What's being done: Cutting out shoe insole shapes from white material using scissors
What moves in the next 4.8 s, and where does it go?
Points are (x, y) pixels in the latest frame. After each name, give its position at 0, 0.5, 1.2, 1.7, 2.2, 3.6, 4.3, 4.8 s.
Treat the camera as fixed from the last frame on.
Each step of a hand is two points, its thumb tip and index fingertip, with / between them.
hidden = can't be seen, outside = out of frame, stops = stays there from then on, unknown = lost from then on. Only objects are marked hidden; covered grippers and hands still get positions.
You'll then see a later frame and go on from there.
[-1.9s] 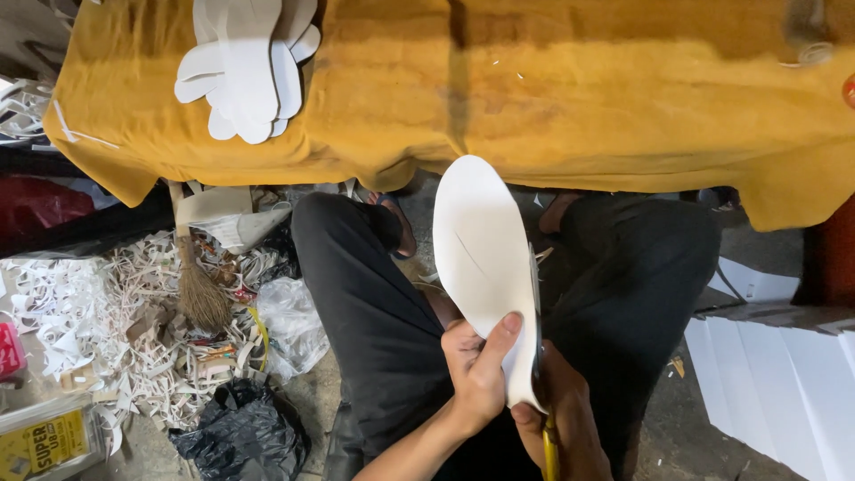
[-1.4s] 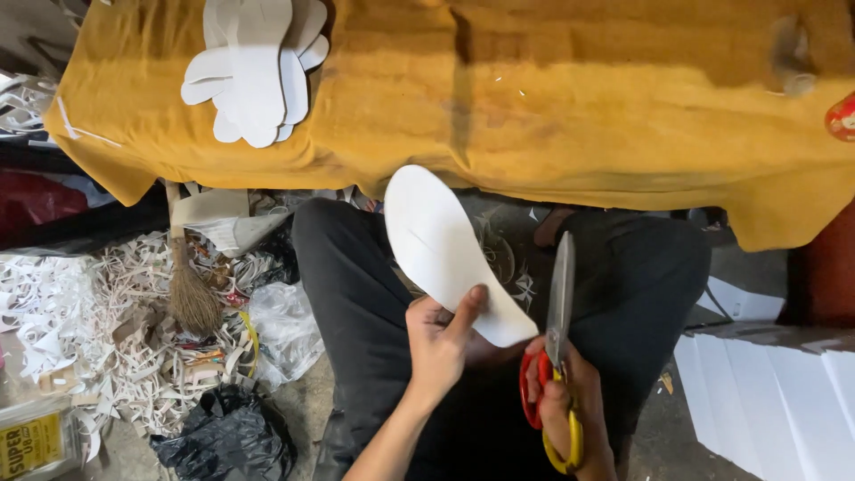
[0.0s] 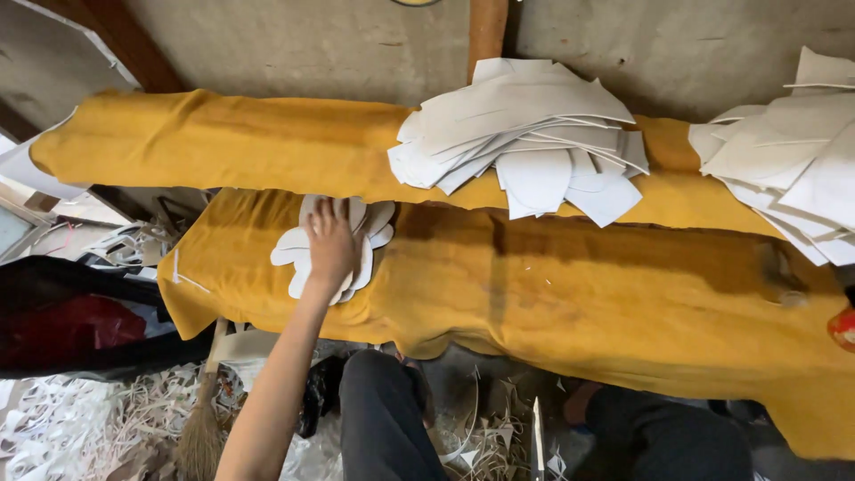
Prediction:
white sheet with traced insole outline: hidden hidden (507, 314) outside outside outside outside outside
left hand: (365, 231)/(350, 213) (521, 102)/(497, 68) (497, 372)/(489, 299) outside outside outside outside outside

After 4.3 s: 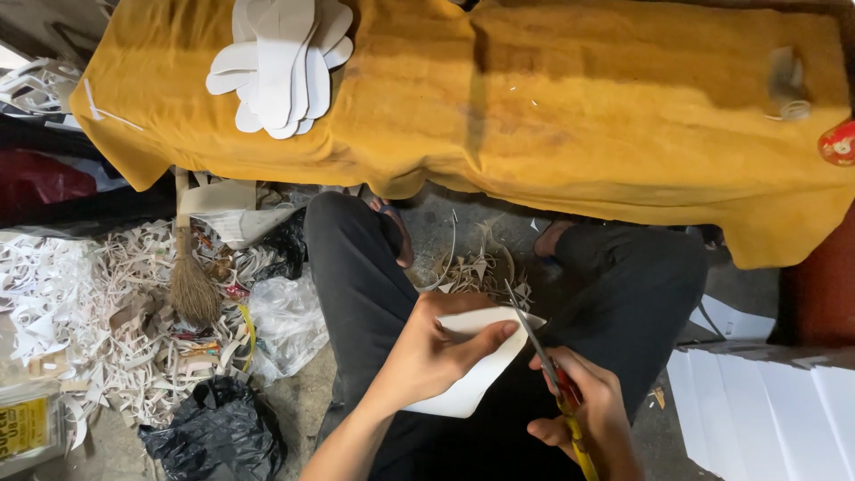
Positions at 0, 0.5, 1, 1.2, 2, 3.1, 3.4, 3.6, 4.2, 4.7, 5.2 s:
scissors with red and yellow handles: (553, 375) (559, 365) (551, 368) (541, 358) (535, 368) (541, 368) (543, 367) (544, 369) (551, 372) stops
white sheet with traced insole outline: (474, 361) (460, 358) (471, 348) (439, 355) (444, 323) (422, 308) (427, 305) (427, 301) (433, 282) (439, 273) (445, 258)
left hand: (517, 320)/(495, 346) (518, 322)/(502, 346) (429, 329)/(468, 337) (481, 361)/(516, 359) (517, 314)/(518, 360) (503, 311)/(500, 335) (500, 313)/(489, 332) (499, 313)/(491, 335) (506, 321)/(483, 337) (512, 334)/(499, 342) (486, 291)/(479, 323)
right hand: (529, 426)/(534, 370) (531, 423)/(542, 360) (532, 413)/(531, 370) (524, 404)/(517, 368) (508, 411)/(522, 383) (520, 420)/(522, 366) (515, 415)/(527, 373) (521, 420)/(530, 377) (525, 422)/(537, 371) (534, 430)/(540, 368) (529, 416)/(543, 376)

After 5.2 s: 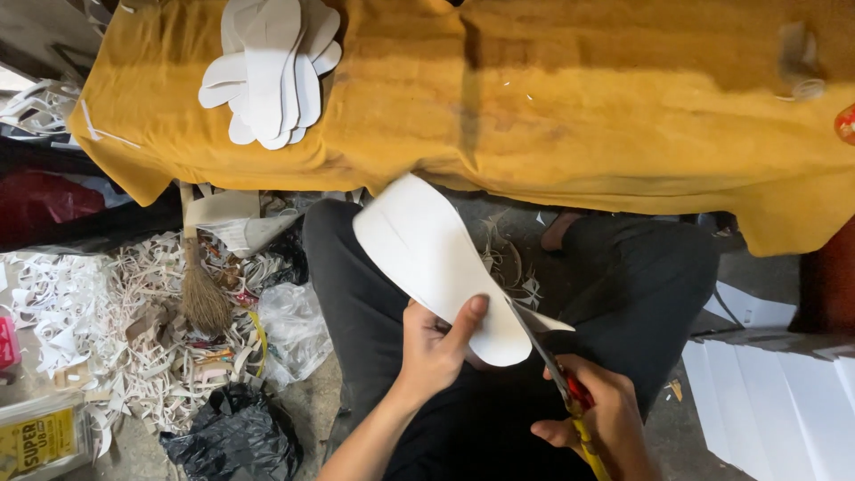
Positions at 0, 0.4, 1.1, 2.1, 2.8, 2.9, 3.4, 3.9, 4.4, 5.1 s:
scissors with red and yellow handles: (557, 374) (558, 375) (553, 376) (541, 379) (537, 376) (537, 376) (526, 375) (539, 379) (548, 375) (545, 370)
white sheet with traced insole outline: (438, 267) (448, 262) (460, 269) (447, 267) (454, 278) (455, 275) (471, 287) (469, 298) (486, 308) (480, 308)
left hand: (481, 300)/(477, 332) (496, 306)/(492, 323) (506, 319)/(510, 322) (485, 298)/(468, 341) (493, 312)/(489, 331) (489, 313)/(490, 327) (484, 312)/(491, 331) (497, 332)/(498, 347) (505, 306)/(503, 289) (501, 302)/(500, 298)
right hand: (533, 423)/(548, 380) (532, 421)/(543, 374) (534, 424)/(539, 383) (517, 428)/(520, 393) (520, 426)/(526, 395) (519, 429)/(525, 398) (516, 402)/(506, 390) (527, 390)/(521, 402) (544, 381)/(530, 389) (546, 387)/(541, 393)

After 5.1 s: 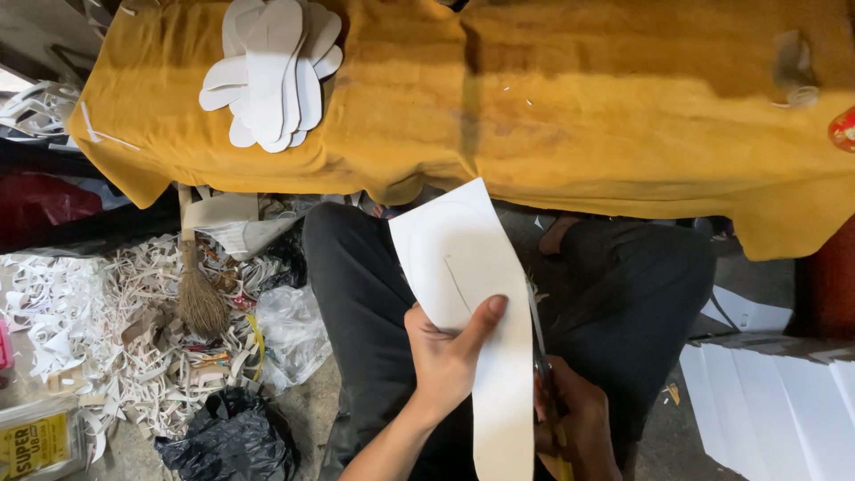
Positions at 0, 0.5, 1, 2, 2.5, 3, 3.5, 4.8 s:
scissors with red and yellow handles: (542, 370) (547, 371) (549, 374) (548, 375) (555, 372) (555, 375) (562, 378) (566, 375)
white sheet with traced insole outline: (478, 307) (480, 315) (481, 315) (476, 322) (487, 335) (489, 342) (484, 342) (474, 357)
left hand: (500, 302)/(499, 297) (495, 303)/(492, 314) (499, 310)/(481, 335) (496, 311)/(491, 315) (505, 319)/(492, 335) (502, 317)/(490, 344) (498, 311)/(481, 341) (509, 326)/(436, 342)
right hand: (544, 387)/(539, 393) (535, 404)/(533, 396) (527, 418)/(530, 380) (526, 421)/(530, 386) (531, 416)/(534, 379) (530, 421)/(536, 378) (532, 419)/(547, 383) (539, 431)/(553, 381)

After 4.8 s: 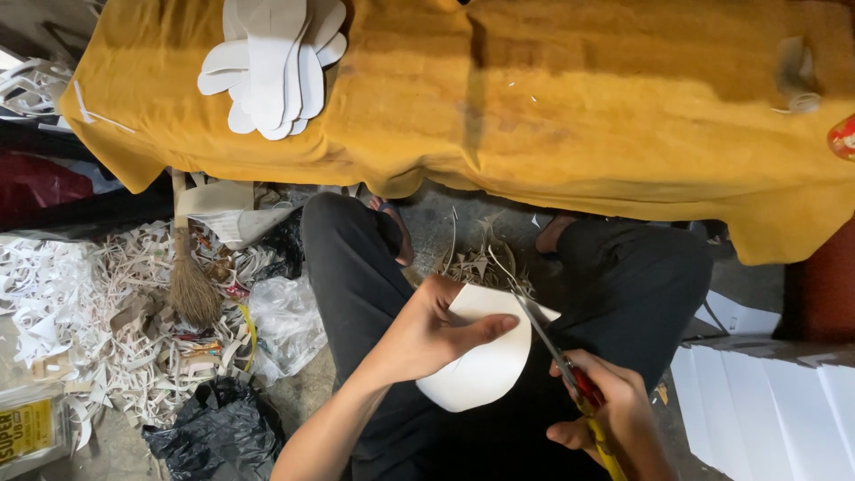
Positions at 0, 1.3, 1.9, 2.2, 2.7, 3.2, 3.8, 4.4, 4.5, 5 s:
scissors with red and yellow handles: (568, 373) (587, 369) (548, 363) (548, 367) (551, 372) (560, 373) (559, 374) (563, 372) (565, 376) (569, 379)
white sheet with traced insole outline: (484, 353) (465, 371) (450, 316) (429, 314) (435, 317) (435, 316) (424, 282) (440, 268) (450, 273) (453, 266)
left hand: (519, 322)/(445, 337) (520, 335)/(456, 345) (513, 362)/(526, 351) (517, 297)/(524, 357) (518, 316)/(528, 358) (523, 322)/(526, 367) (507, 308)/(509, 330) (510, 316)/(502, 303) (495, 304)/(488, 287) (506, 310)/(499, 296)
right hand: (540, 429)/(554, 379) (564, 427)/(574, 356) (520, 403)/(531, 377) (525, 420)/(529, 381) (520, 412)/(531, 383) (533, 424)/(535, 370) (530, 421)/(542, 378) (534, 419)/(551, 385) (533, 418)/(551, 385) (542, 425)/(552, 377)

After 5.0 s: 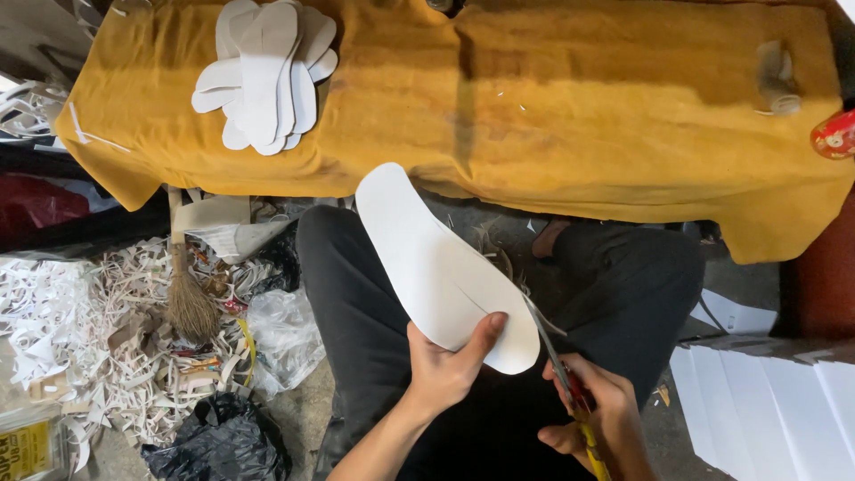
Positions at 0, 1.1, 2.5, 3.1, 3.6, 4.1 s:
scissors with red and yellow handles: (564, 382) (561, 384) (539, 390) (538, 393) stops
white sheet with traced insole outline: (444, 274) (443, 265) (460, 285) (467, 294) (467, 305) (473, 318)
left hand: (497, 316)/(490, 303) (494, 318)/(489, 297) (491, 337)/(471, 352) (491, 332)/(467, 289) (493, 338)/(464, 281) (498, 342)/(470, 281)
right hand: (537, 430)/(547, 381) (538, 427)/(545, 390) (543, 442)/(520, 405) (530, 440)/(532, 423) (525, 449)/(515, 413) (529, 434)/(513, 425)

